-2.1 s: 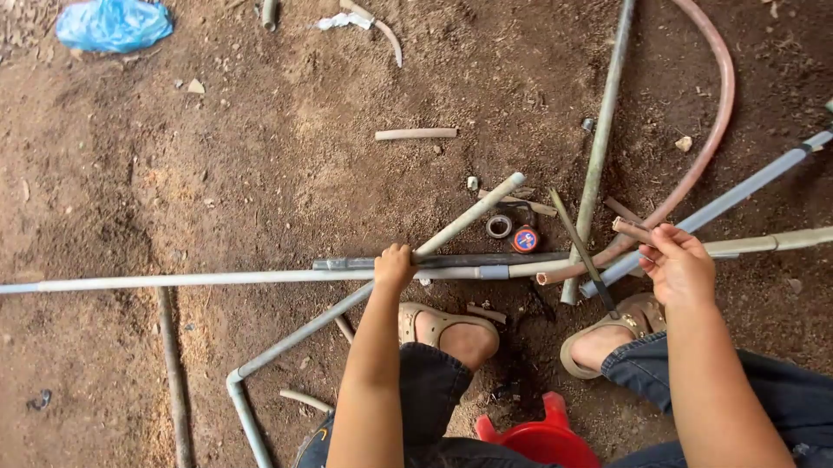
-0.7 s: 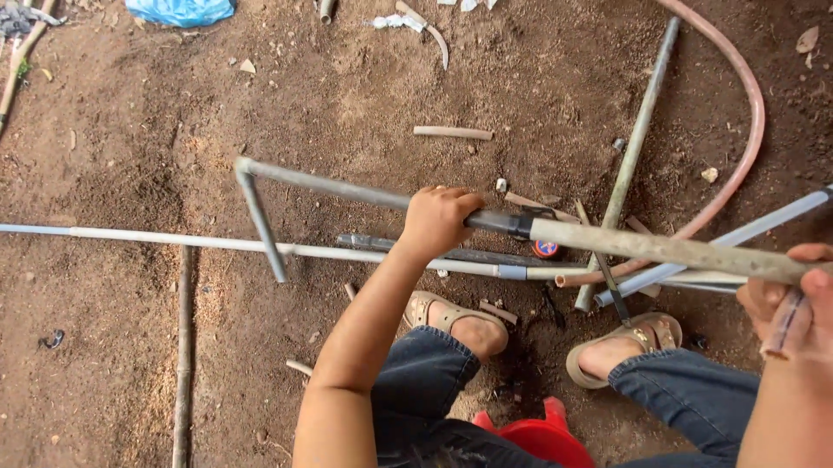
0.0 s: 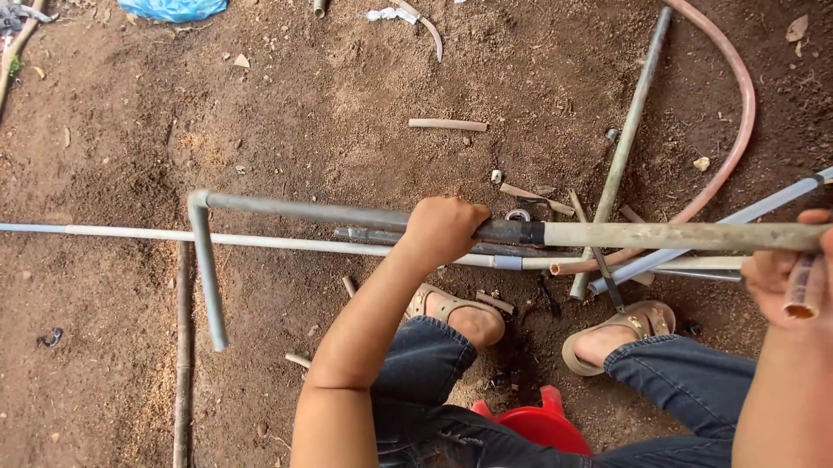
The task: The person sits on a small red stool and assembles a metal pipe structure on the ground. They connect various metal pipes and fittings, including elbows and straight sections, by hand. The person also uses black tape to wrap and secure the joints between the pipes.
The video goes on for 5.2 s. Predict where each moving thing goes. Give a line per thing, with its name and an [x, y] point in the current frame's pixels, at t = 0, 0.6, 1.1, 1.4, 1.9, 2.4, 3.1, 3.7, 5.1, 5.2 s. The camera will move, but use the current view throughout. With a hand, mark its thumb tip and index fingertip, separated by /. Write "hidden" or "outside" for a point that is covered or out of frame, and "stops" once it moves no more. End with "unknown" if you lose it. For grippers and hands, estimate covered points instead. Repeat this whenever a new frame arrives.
L-shaped grey and pale green pipe: [492, 230] [491, 230] [430, 241] [438, 247] [429, 257] [442, 269] [439, 283] [430, 283] [436, 268] [423, 257]
short pink hose piece: [804, 285] [786, 279] [619, 279] [598, 281] [642, 279] [701, 285] [676, 290] [654, 291] [624, 273] [606, 249]
left hand: [478, 221]/[471, 228] [485, 222]/[471, 228] [438, 265]/[435, 243] [505, 272]/[499, 247] [455, 273]/[462, 258] [549, 284]/[534, 259] [615, 312]/[605, 282] [635, 314]/[635, 276] [616, 290]/[613, 263] [594, 267]/[587, 244]
right hand: [830, 232]/[805, 219] [817, 229]/[790, 220] [626, 233]/[620, 229] [607, 238]/[597, 229] [650, 231]/[641, 229] [731, 263]/[735, 227] [711, 244]/[720, 284] [719, 274]/[683, 266] [630, 273]/[636, 248] [665, 259]/[684, 226]

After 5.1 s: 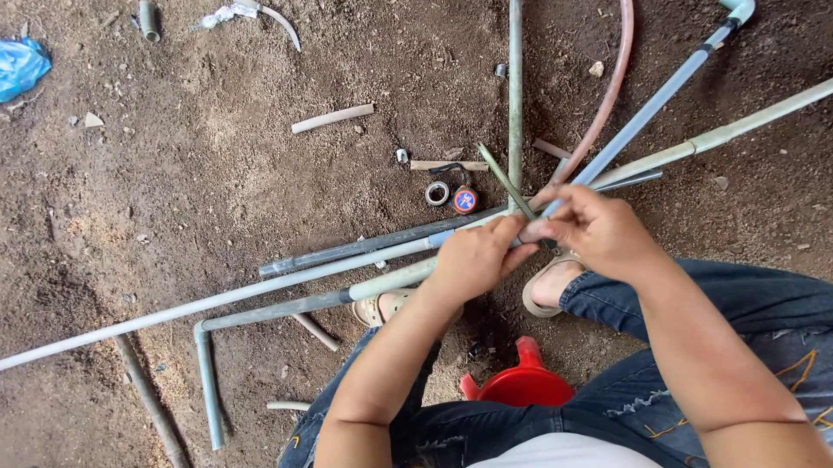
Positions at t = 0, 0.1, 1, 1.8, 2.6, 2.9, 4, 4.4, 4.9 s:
L-shaped grey and pale green pipe: [349, 295] [329, 291] [352, 293] [339, 299] [333, 303] [335, 304] [317, 293] [316, 298] [314, 306]
short pink hose piece: [535, 230] [510, 213] [513, 236] [507, 237] [503, 234] [504, 235] [482, 205] [493, 223] [490, 225]
long blue-grey pipe with elbow fitting: [638, 122] [638, 122] [644, 121] [715, 105] [737, 131] [783, 123] [787, 112] [788, 108] [716, 143]
short light blue pipe: hidden hidden hidden [553, 219] [554, 219] [597, 212] [529, 126] [454, 127] [454, 127]
left hand: [532, 251]/[522, 223] [504, 235]/[491, 214] [507, 256]/[501, 234] [504, 254]/[497, 231] [500, 251]/[492, 230] [500, 251]/[492, 232] [495, 219]/[471, 207] [490, 234]/[480, 216] [493, 242]/[482, 225]
right hand: [540, 229]/[539, 200] [569, 203]/[577, 162] [564, 186]/[583, 191] [662, 108]/[648, 137] [751, 98]/[716, 127] [807, 78]/[775, 113] unknown

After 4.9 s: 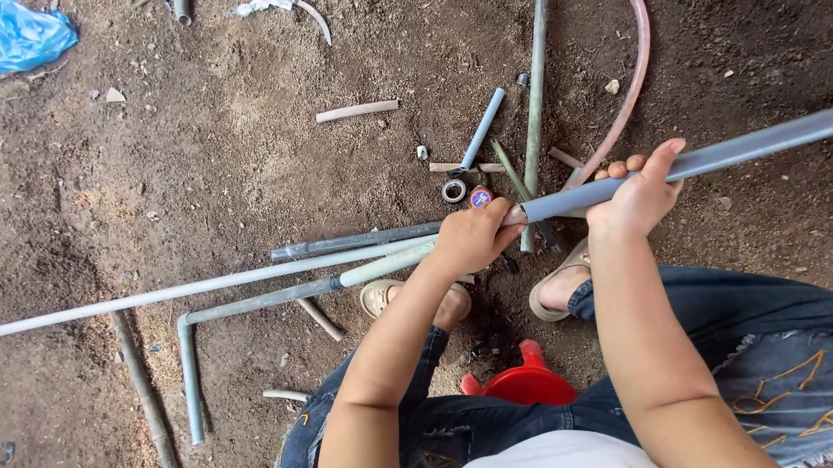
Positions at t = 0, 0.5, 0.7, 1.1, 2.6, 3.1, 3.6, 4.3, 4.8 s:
L-shaped grey and pale green pipe: [338, 282] [338, 280] [335, 282] [333, 284] [356, 284] [358, 284] [357, 283] [368, 303] [364, 303]
short pink hose piece: [515, 216] [514, 216] [508, 220] [499, 227] hidden hidden hidden hidden hidden
long blue-grey pipe with elbow fitting: [735, 151] [728, 153] [719, 151] [717, 136] [701, 181] [690, 186] [668, 178] [676, 213] [655, 202]
left hand: [518, 232]/[507, 216] [514, 229]/[501, 217] [512, 233]/[500, 220] [512, 249]/[498, 223] [529, 256]/[522, 220] [519, 251]/[502, 237] [505, 248]/[492, 237] [519, 281]/[504, 270] [510, 273]/[496, 264]
right hand: [679, 138]/[656, 156] [668, 141]/[648, 161] [659, 140]/[640, 159] [662, 140]/[644, 143] [627, 178]/[630, 186] [598, 193]/[601, 200] [561, 206]/[574, 214] [570, 237]/[582, 245] [560, 230]/[575, 251]

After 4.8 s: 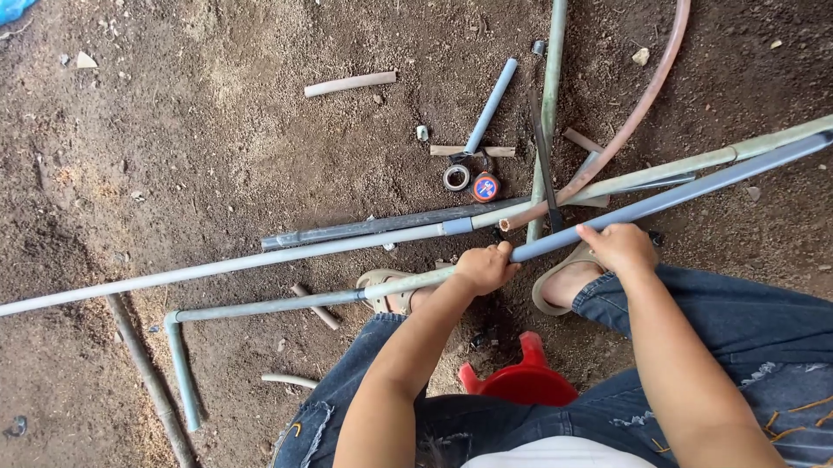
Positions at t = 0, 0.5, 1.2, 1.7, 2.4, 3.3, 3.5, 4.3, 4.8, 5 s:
long blue-grey pipe with elbow fitting: [683, 194] [683, 197] [680, 193] [666, 200] [673, 200] [673, 200] [673, 200] [668, 194] [649, 161] [665, 192]
hacksaw blade with taped handle: [545, 166] [568, 148] [498, 132] [508, 132] stops
roll of black tape: [457, 177] [457, 177] [457, 177] [450, 188] [510, 212] [571, 269] [573, 271] [553, 281] [551, 282] [578, 243]
left hand: [518, 267]/[503, 256] [518, 267]/[504, 256] [518, 264]/[503, 253] [520, 265]/[503, 252] [507, 216]/[505, 208] [533, 226]/[528, 218] [522, 222]/[514, 206] [517, 259]/[505, 243] [499, 242]/[489, 233] [501, 254]/[490, 243]
right hand: [576, 225]/[590, 246] [546, 220]/[565, 227] [516, 181]/[519, 169] [455, 199]/[458, 197] [494, 225]/[508, 213] [563, 276]/[561, 282] [568, 273]/[567, 273] [547, 265]/[544, 271] [548, 258]/[549, 272] [590, 224]/[584, 241]

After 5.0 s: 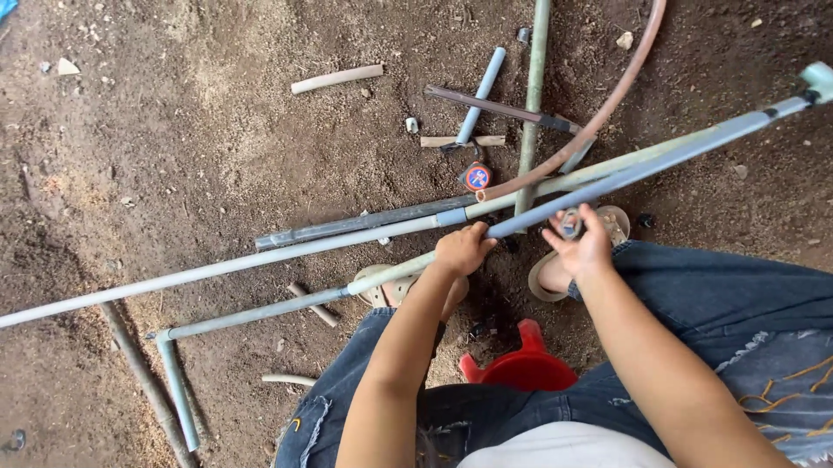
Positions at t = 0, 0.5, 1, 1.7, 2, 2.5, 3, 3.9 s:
L-shaped grey and pale green pipe: [348, 290] [315, 319] [319, 309] [321, 314] [320, 315] [318, 316] [298, 332] [303, 324]
long blue-grey pipe with elbow fitting: [651, 166] [587, 115] [581, 131] [546, 170] [562, 160] [591, 137] [623, 126] [624, 117]
roll of black tape: [569, 224] [519, 199] [532, 180] [533, 185] [542, 189] [558, 196] [540, 184] hidden
left hand: [494, 239]/[483, 229] [442, 248]/[434, 239] [447, 240]/[437, 222] [461, 237]/[447, 228] [466, 238]/[454, 223] [450, 240]/[441, 233] [433, 252]/[428, 240] [436, 251]/[428, 232]
right hand: [580, 204]/[575, 221] [522, 178]/[522, 194] [532, 168]/[535, 173] [533, 170]/[535, 170] [537, 163]/[540, 165] [554, 191]/[555, 200] [567, 161]/[549, 159] [554, 132]/[565, 154]

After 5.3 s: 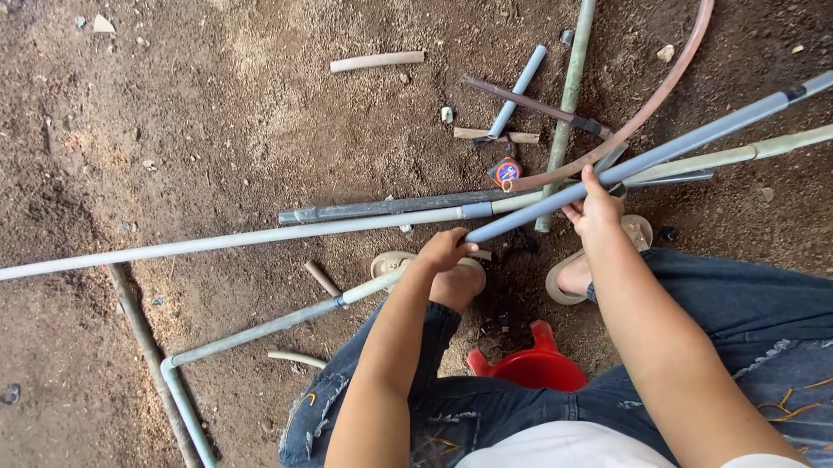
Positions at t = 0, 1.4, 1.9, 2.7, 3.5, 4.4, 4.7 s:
long blue-grey pipe with elbow fitting: [651, 159] [611, 161] [609, 163] [602, 168] [601, 166] [608, 169] [608, 173]
roll of black tape: [612, 190] [518, 250] [483, 251] [476, 249] [457, 216] hidden hidden
right hand: [585, 160]/[595, 187] [521, 238]/[523, 257] [479, 251]/[476, 258] [473, 254]/[482, 251] [457, 224]/[463, 220] [491, 239]/[486, 224] [488, 239]/[485, 225]

